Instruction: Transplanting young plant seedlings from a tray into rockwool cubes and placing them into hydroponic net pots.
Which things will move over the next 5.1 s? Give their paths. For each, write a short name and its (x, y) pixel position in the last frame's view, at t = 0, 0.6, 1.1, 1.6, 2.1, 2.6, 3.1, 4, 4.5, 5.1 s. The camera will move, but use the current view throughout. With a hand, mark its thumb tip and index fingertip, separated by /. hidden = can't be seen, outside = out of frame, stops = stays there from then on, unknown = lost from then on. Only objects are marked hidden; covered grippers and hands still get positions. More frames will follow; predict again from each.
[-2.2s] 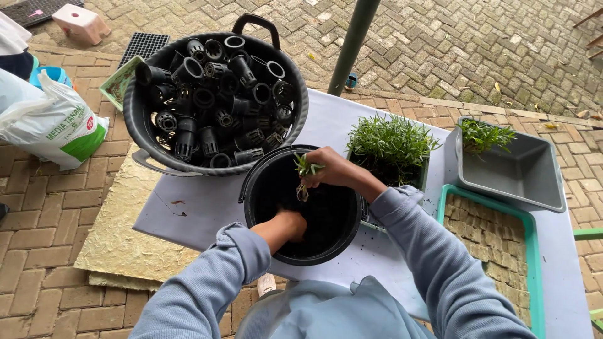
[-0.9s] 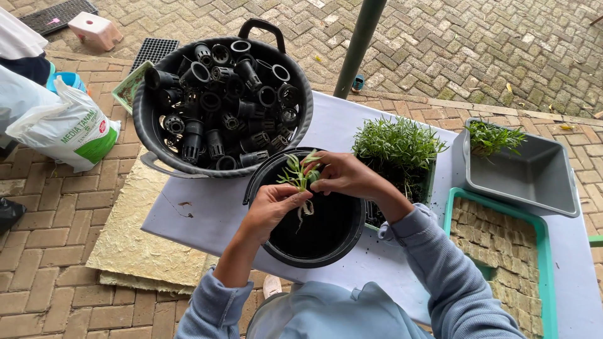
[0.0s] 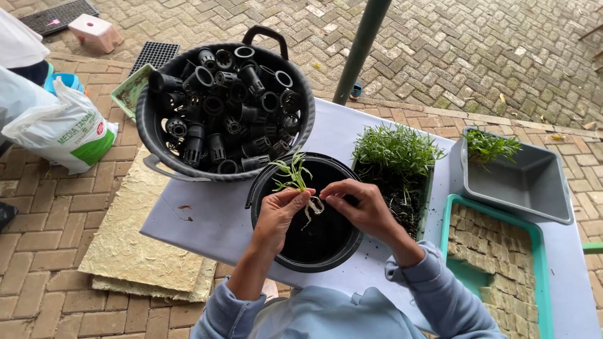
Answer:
bunch of green seedlings with white roots: (299, 183) (312, 188) (310, 190) (309, 191) (312, 189) (307, 194) (303, 192) (339, 198) (389, 240) (414, 231)
beige rockwool cube: hidden (472, 304) (472, 304) (472, 304) (472, 304) (472, 304) (472, 304) (472, 304) (472, 304) (457, 298)
left hand: (307, 195)/(312, 192) (321, 201)/(324, 197) (322, 202)/(328, 196) (320, 202)/(324, 196) (323, 205)/(327, 198) (323, 202)/(326, 197) (319, 201)/(323, 195) (346, 210)/(348, 205) (405, 246)/(408, 237) (425, 236)/(428, 231)
right hand: (329, 200)/(325, 194) (331, 204)/(332, 199) (333, 208)/(330, 200) (325, 219)/(328, 204) (332, 216)/(331, 205) (337, 222)/(331, 195) (335, 218)/(330, 211) (353, 217)/(348, 212) (401, 250)/(394, 245) (448, 253)/(447, 247)

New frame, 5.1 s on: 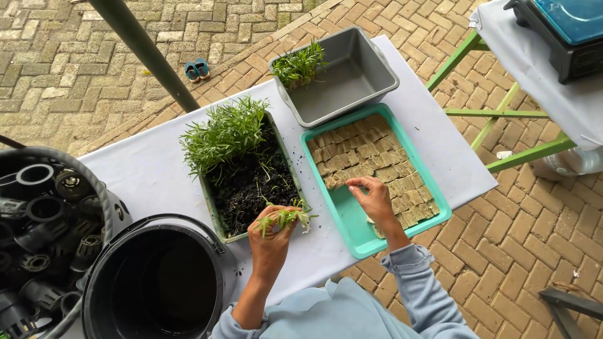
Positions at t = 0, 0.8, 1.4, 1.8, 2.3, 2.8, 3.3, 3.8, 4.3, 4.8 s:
bunch of green seedlings with white roots: (285, 218) (281, 213) (241, 239) (133, 288) (155, 283) (156, 274) (154, 270) (167, 261) (142, 280) (142, 279)
beige rockwool cube: (380, 219) (374, 215) (297, 221) (190, 247) (189, 250) (187, 254) (185, 257) (178, 255) hidden hidden
left hand: (299, 215)/(298, 207) (295, 212)/(295, 207) (259, 238)/(257, 231) (141, 284)/(134, 281) (164, 282)/(163, 284) (166, 275)/(165, 275) (167, 270)/(168, 265) (176, 268)/(174, 258) (151, 276)/(152, 274) (153, 276)/(150, 276)
right hand: (350, 189)/(347, 183) (373, 217)/(372, 203) (300, 228)/(288, 209) (200, 260)/(187, 244) (240, 221)/(234, 216) (203, 248)/(206, 247) (200, 250)/(183, 244) (195, 259)/(184, 239) (214, 250)/(200, 242) (218, 239)/(213, 236)

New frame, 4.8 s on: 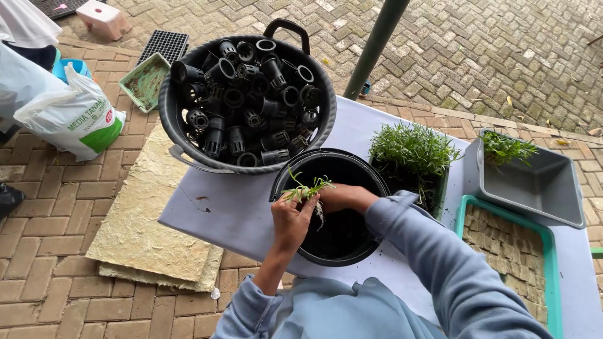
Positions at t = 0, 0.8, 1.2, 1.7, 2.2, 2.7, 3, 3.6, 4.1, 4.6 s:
bunch of green seedlings with white roots: (308, 191) (324, 194) (328, 195) (325, 196) (324, 194) (328, 199) (330, 199) (330, 195) (330, 199) (336, 194)
beige rockwool cube: hidden (342, 198) (342, 191) (336, 195) (338, 198) (345, 199) (350, 201) (351, 203) (349, 206) (348, 215)
left hand: (317, 195)/(313, 193) (334, 198)/(330, 198) (337, 200)/(333, 200) (337, 202)/(335, 196) (335, 201)/(335, 198) (341, 208)/(341, 203) (343, 209)/(346, 204) (345, 204)/(347, 199) (345, 201)/(346, 196) (344, 202)/(348, 203)
right hand: (322, 209)/(317, 203) (342, 204)/(339, 195) (344, 196)/(341, 184) (339, 206)/(339, 188) (344, 206)/(342, 191) (355, 211)/(356, 191) (352, 214)/(358, 196) (356, 211)/(358, 203) (357, 214)/(357, 206) (352, 220)/(353, 215)

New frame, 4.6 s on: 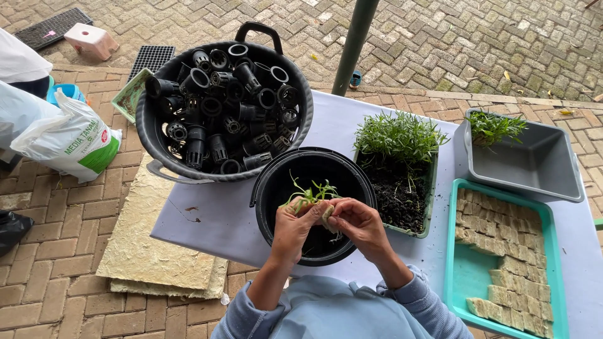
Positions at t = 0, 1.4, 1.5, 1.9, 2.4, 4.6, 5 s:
bunch of green seedlings with white roots: (314, 196) (319, 199) (315, 198) (315, 203) (325, 206) (471, 133) (478, 131)
left hand: (321, 203)/(326, 204) (330, 207)/(329, 202) (331, 208)/(329, 203) (325, 211)/(320, 206) (322, 223)/(316, 212) (275, 221)/(273, 220) (287, 210)/(285, 208)
right hand: (332, 220)/(334, 215) (337, 215)/(340, 202) (337, 216)/(338, 201) (326, 220)/(325, 201) (322, 230)/(321, 217) (466, 146)/(469, 144) (465, 144)/(474, 143)

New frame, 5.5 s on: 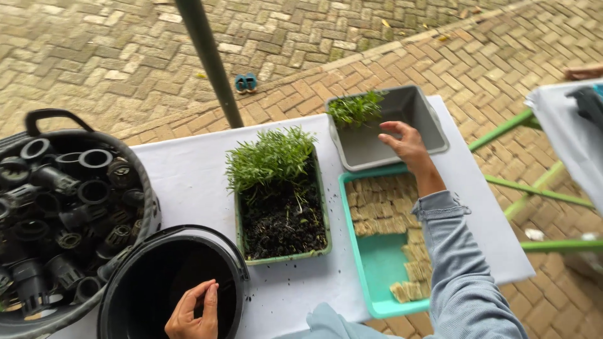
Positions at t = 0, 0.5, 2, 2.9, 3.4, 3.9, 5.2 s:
beige rockwool cube: hidden (374, 217) (356, 221) hidden hidden (180, 283) (196, 291)
left hand: (213, 286)/(213, 283) (232, 286)/(233, 282) (216, 293)/(216, 288) (162, 296)/(158, 288) (163, 297)/(162, 290) (166, 297)/(168, 291) (187, 305)/(187, 298)
right hand: (380, 138)/(382, 126) (375, 215)/(372, 208) (363, 234)/(359, 205) (233, 242)/(235, 237) (224, 250)/(226, 245) (192, 279)/(182, 275) (214, 276)/(209, 273)

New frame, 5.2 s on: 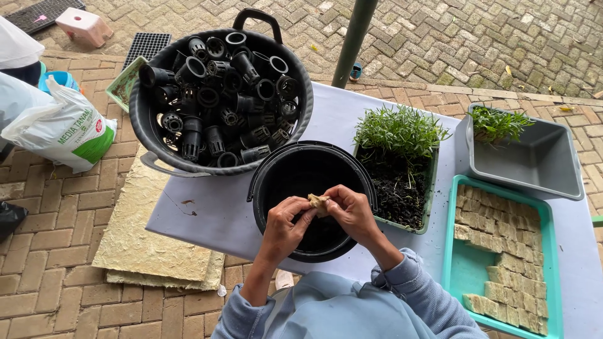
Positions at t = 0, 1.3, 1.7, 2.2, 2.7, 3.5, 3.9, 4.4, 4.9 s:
beige rockwool cube: (318, 204) (314, 208) (333, 209) (350, 197) (347, 188) (432, 197) (420, 230) (411, 242) (411, 242)
left hand: (315, 210)/(315, 205) (310, 210)/(310, 212) (314, 214)/(310, 193) (310, 206)/(313, 200) (306, 210)/(304, 199) (389, 233)/(393, 208) (394, 229)/(399, 207) (375, 217)/(377, 197) (347, 221)/(346, 205)
right hand: (327, 202)/(322, 199) (320, 204)/(318, 198) (324, 207)/(328, 196) (366, 196)/(370, 180) (387, 178)/(389, 178) (403, 232)/(399, 217) (392, 252)/(389, 235) (400, 201)/(399, 198) (394, 160)/(394, 150)

